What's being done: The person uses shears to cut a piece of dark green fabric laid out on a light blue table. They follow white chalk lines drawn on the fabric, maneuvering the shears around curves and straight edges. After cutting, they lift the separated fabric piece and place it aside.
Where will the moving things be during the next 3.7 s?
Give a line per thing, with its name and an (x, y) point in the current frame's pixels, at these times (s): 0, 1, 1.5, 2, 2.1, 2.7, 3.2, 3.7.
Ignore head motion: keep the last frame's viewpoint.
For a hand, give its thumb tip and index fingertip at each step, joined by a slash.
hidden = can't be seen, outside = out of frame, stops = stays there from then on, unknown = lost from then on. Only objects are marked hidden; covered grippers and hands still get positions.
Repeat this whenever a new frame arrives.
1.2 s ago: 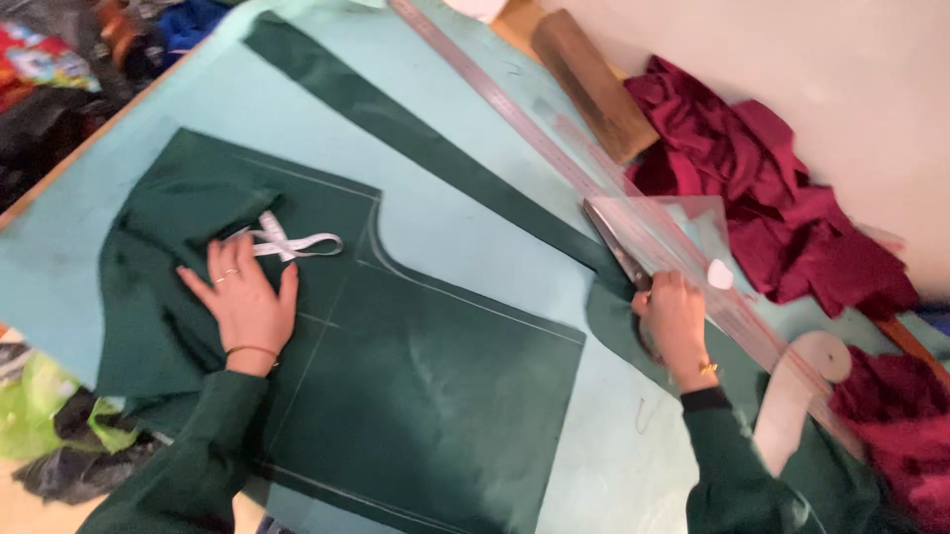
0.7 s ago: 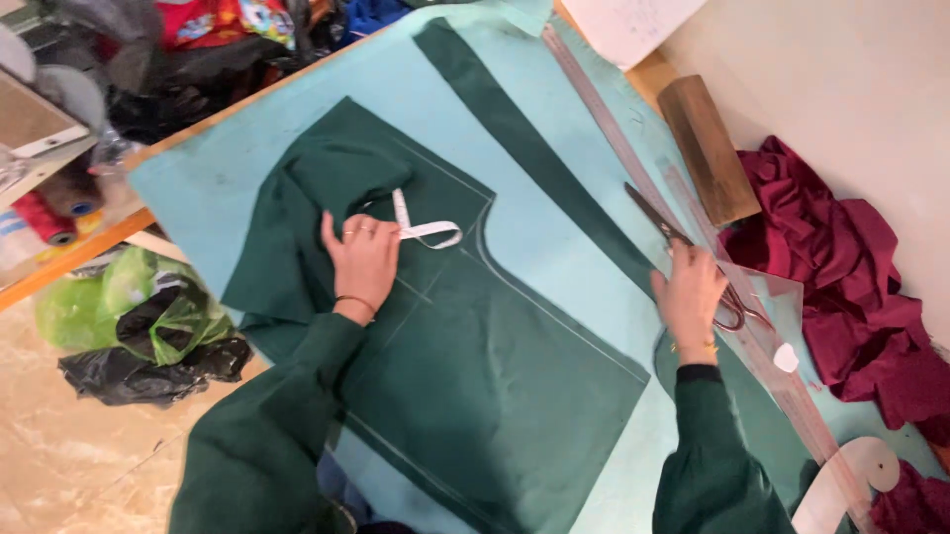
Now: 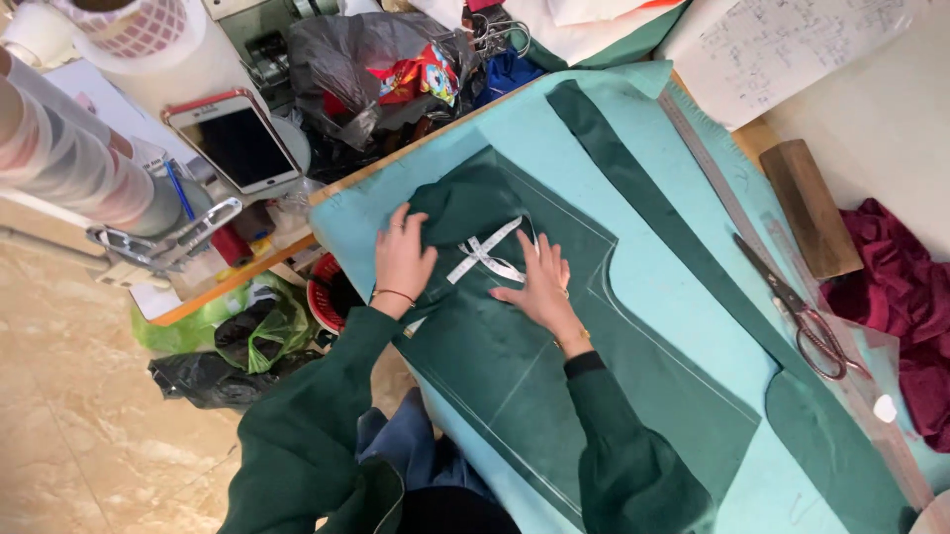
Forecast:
dark green chalk-marked fabric piece: (542, 349) (539, 329) (576, 367) (581, 377) (581, 375) (566, 385) (547, 351) (570, 378)
white measuring tape: (487, 255) (763, 379) (732, 395) (734, 366) (772, 305) (839, 231) stops
left hand: (430, 250)/(427, 218) (398, 224)/(388, 201) (553, 360)/(572, 329) (511, 307)/(502, 268) (510, 302)/(502, 267) (472, 330)/(452, 317) (480, 319)/(473, 314) (559, 408)/(581, 392)
right hand: (490, 302)/(517, 234) (810, 406)/(825, 410) (717, 378)/(742, 371) (757, 364)/(770, 350) (819, 307)/(838, 285) (715, 455)/(760, 468) (578, 413)/(597, 385) (600, 413)/(608, 405)

